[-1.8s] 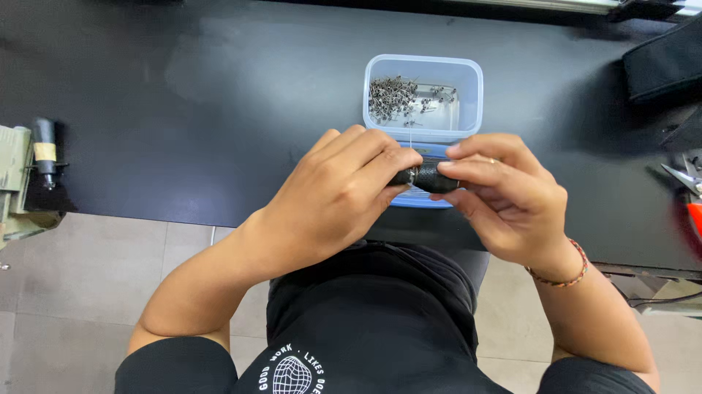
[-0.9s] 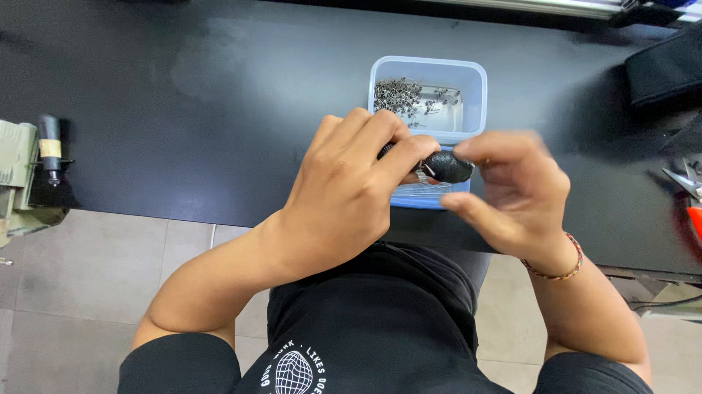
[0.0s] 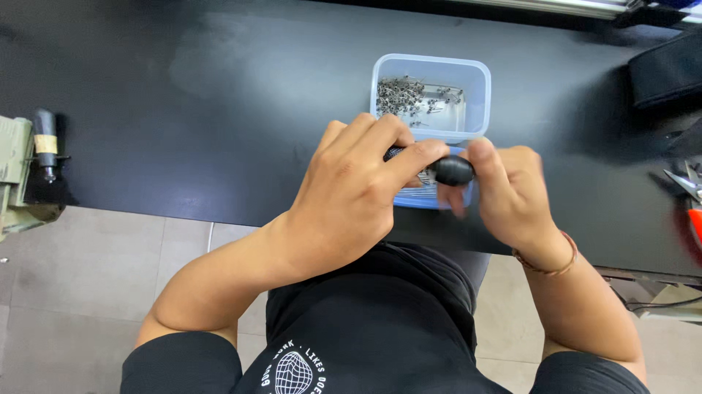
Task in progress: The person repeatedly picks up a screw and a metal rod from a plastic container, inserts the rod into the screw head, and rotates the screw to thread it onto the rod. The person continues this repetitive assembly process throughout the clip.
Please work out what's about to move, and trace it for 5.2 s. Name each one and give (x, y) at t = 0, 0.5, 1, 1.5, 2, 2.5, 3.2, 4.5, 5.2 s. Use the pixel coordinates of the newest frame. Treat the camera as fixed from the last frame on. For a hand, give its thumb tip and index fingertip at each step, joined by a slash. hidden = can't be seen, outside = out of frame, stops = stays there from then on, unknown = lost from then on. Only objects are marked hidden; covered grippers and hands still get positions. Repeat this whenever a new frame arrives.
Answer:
black-handled tool with metal pin: (394, 154) (397, 157) (393, 147) (375, 159) (388, 208) (406, 190) (413, 165) (401, 148) (418, 156)
black oval winding handle: (453, 171) (457, 174) (452, 156) hidden hidden hidden (448, 164) (456, 163) (457, 163)
thin metal wire rod: (424, 175) (429, 177) (424, 153) hidden hidden hidden hidden hidden hidden
thin metal wire rod: hidden hidden hidden hidden (416, 209) (429, 166) (426, 164) (430, 166) (435, 158)
left hand: (375, 163)/(437, 150) (384, 165)/(443, 154) (403, 171)/(439, 85) (371, 174)/(381, 156) (403, 236)/(408, 205) (417, 206)/(431, 185) (411, 172)/(423, 150) (400, 152)/(432, 153) (419, 153)/(451, 90)
right hand: (478, 140)/(454, 213) (485, 147)/(460, 214) (434, 170)/(451, 145) (438, 180)/(442, 187) (435, 194)/(430, 193) (438, 175)/(438, 148) (463, 172)/(454, 158) (469, 169)/(479, 130) (477, 149)/(461, 201)

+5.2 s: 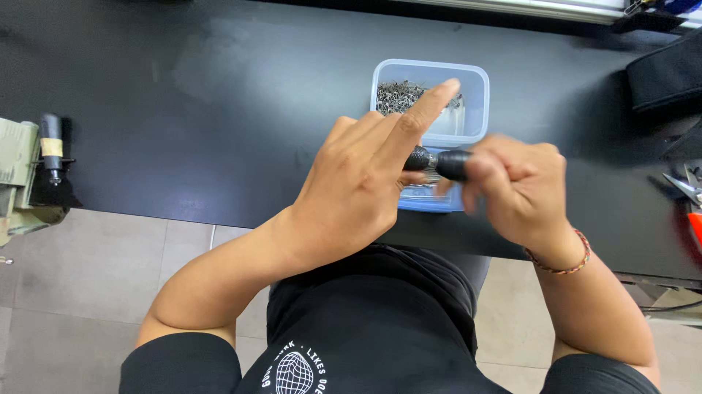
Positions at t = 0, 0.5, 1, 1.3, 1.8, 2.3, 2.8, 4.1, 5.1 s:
black-handled tool with metal pin: (415, 159) (411, 158) (354, 102) (356, 143) (396, 203) (407, 183) (408, 167) (427, 173) (415, 165)
black oval winding handle: (454, 165) (449, 165) hidden hidden hidden (495, 181) (464, 168) (463, 174) (457, 172)
thin metal wire rod: hidden hidden hidden hidden (440, 182) (421, 162) (422, 163) (433, 189) (432, 168)
left hand: (416, 156)/(446, 95) (386, 140)/(436, 96) (353, 114)/(371, 55) (370, 161)/(384, 104) (412, 227)/(419, 202) (408, 197)/(424, 177) (400, 168)/(420, 155) (409, 158)/(460, 141) (412, 166)/(446, 104)
right hand: (473, 152)/(458, 203) (433, 181)/(449, 152) (412, 174)/(422, 166) (430, 164)/(441, 172) (440, 179)/(435, 189) (452, 178)/(461, 146) (472, 188)/(475, 165) (490, 137)/(472, 215) (480, 151)/(477, 229)

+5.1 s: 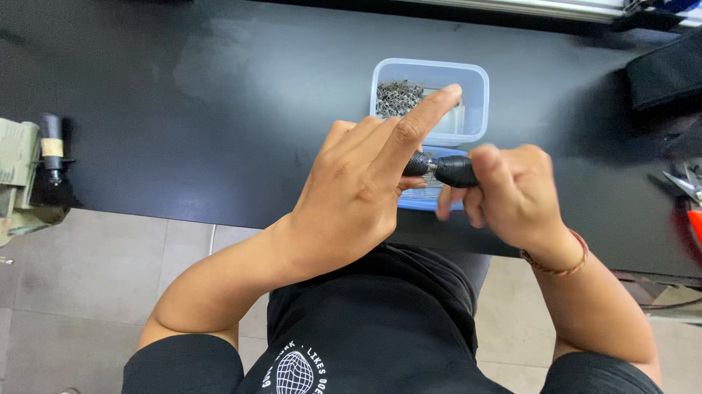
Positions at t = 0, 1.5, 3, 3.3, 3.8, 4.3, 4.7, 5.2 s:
black-handled tool with metal pin: (416, 164) (405, 190) (409, 199) (375, 157) (379, 155) (380, 167) (374, 168) (388, 211)
black oval winding handle: (457, 171) (475, 196) (472, 208) (494, 166) hidden hidden hidden (478, 211)
thin metal wire rod: (432, 166) (429, 191) (429, 200) hidden hidden hidden hidden hidden
left hand: (413, 165)/(446, 103) (416, 207)/(442, 140) (414, 211)/(441, 146) (384, 174)/(402, 108) (391, 171)/(410, 112) (389, 186)/(410, 134) (384, 187)/(408, 135) (404, 248)/(411, 207)
right hand: (479, 150)/(477, 227) (431, 200)/(443, 191) (436, 209)/(440, 198) (452, 153)/(456, 157) (443, 181)/(442, 185) (446, 178)/(438, 185) (447, 175)/(438, 182) (438, 210)/(427, 207)

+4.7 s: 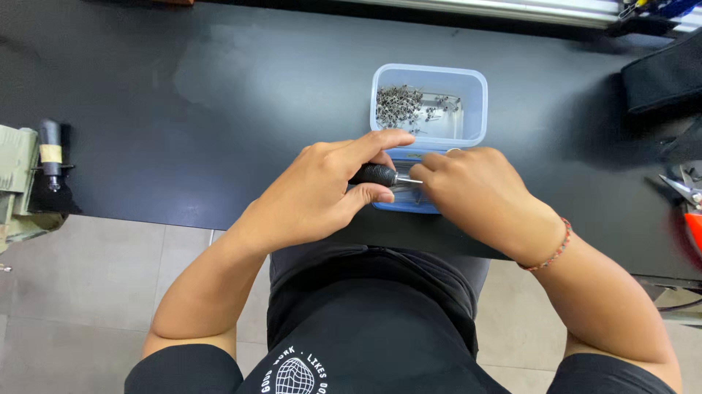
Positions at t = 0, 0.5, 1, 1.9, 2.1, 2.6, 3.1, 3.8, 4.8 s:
black-handled tool with metal pin: (376, 175) (390, 218) (404, 213) (413, 183) (413, 182) (394, 165) (394, 168) (413, 178) (345, 105)
black oval winding handle: hidden (480, 218) (468, 205) (448, 183) (448, 184) (451, 178) (449, 179) (455, 183) (476, 165)
thin metal wire rod: hidden (420, 221) (422, 211) (426, 181) (427, 209) (431, 184) (430, 181) (430, 180) hidden
left hand: (386, 193)/(410, 142) (407, 255)/(413, 214) (416, 231)/(432, 209) (410, 190)/(425, 170) (416, 194)/(429, 171) (391, 164)/(431, 161) (387, 168)/(427, 165) (418, 172)/(439, 119) (350, 125)/(358, 47)
right hand: (447, 180)/(438, 187) (440, 217)/(429, 213) (437, 196)/(426, 201) (465, 198)/(461, 177) (461, 212)/(448, 188) (476, 181)/(469, 139) (474, 178)/(468, 152) (468, 186)/(457, 188) (437, 160)/(443, 163)

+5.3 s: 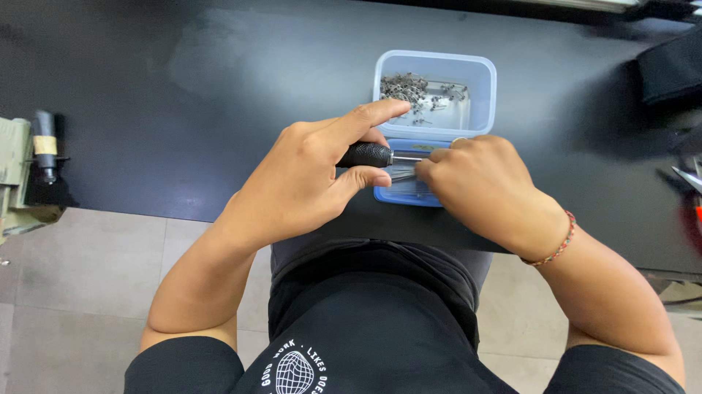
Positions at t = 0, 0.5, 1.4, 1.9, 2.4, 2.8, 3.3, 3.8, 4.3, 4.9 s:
black-handled tool with metal pin: (367, 155) (383, 194) (405, 170) (401, 163) (410, 168) (430, 169) (423, 165) (420, 164) (416, 166) (404, 167)
black oval winding handle: (486, 175) (489, 193) (478, 182) (461, 164) (446, 171) (465, 170) (461, 168) (460, 169) (452, 171) hidden
thin metal wire rod: hidden hidden hidden (412, 161) (424, 181) (440, 174) (436, 165) (435, 165) (431, 163) hidden
left hand: (385, 179)/(402, 107) (405, 214)/(405, 189) (399, 174)/(415, 159) (402, 167)/(410, 150) (407, 180)/(426, 155) (426, 168)/(459, 141) (418, 154)/(457, 112) (416, 159)/(457, 108) (399, 140)/(437, 103) (359, 152)/(366, 182)
right hand: (444, 178)/(440, 182) (453, 174)/(450, 186) (468, 193)/(483, 186) (457, 179)/(467, 155) (469, 171)/(445, 159) (486, 138)/(469, 214) (487, 139)/(486, 222) (485, 138)/(471, 210) (434, 187)/(448, 158) (420, 168)/(427, 162)

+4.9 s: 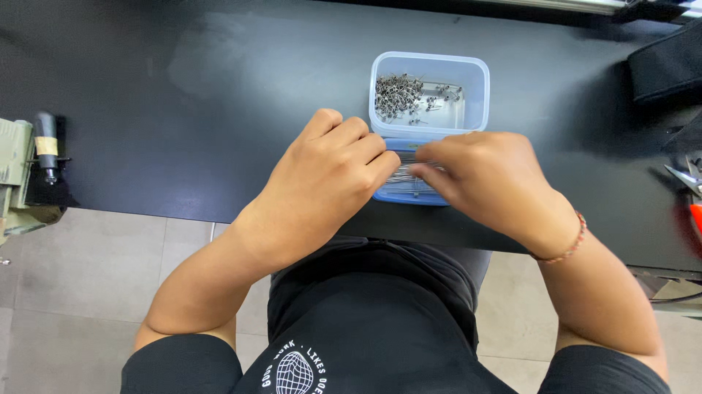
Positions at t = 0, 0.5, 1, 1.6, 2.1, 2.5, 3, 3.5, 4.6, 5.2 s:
black-handled tool with metal pin: (400, 166) (391, 167) (374, 182) (369, 181) (392, 196) (404, 169) (405, 161) (418, 162) (402, 145) (398, 143)
black oval winding handle: hidden hidden hidden (473, 166) (483, 175) (491, 182) (463, 158) (453, 162) (459, 159) (456, 156)
thin metal wire rod: hidden hidden hidden hidden (423, 184) (417, 181) (417, 172) (430, 162) hidden hidden
left hand: (356, 152)/(363, 181) (377, 168)/(407, 154) (378, 200)/(396, 178) (389, 207)/(392, 178) (403, 216)/(412, 196) (401, 178)/(415, 161) (401, 165)/(413, 149) (417, 169)/(429, 148) (392, 147)/(445, 135) (396, 146)/(439, 137)
right hand: (417, 168)/(424, 162) (452, 170)/(440, 170) (454, 154)/(453, 157) (442, 150)/(440, 157) (450, 153)/(437, 168) (472, 188)/(475, 177) (467, 170)/(474, 156) (482, 176)/(463, 155) (483, 122)/(465, 207) (464, 184)/(481, 126)

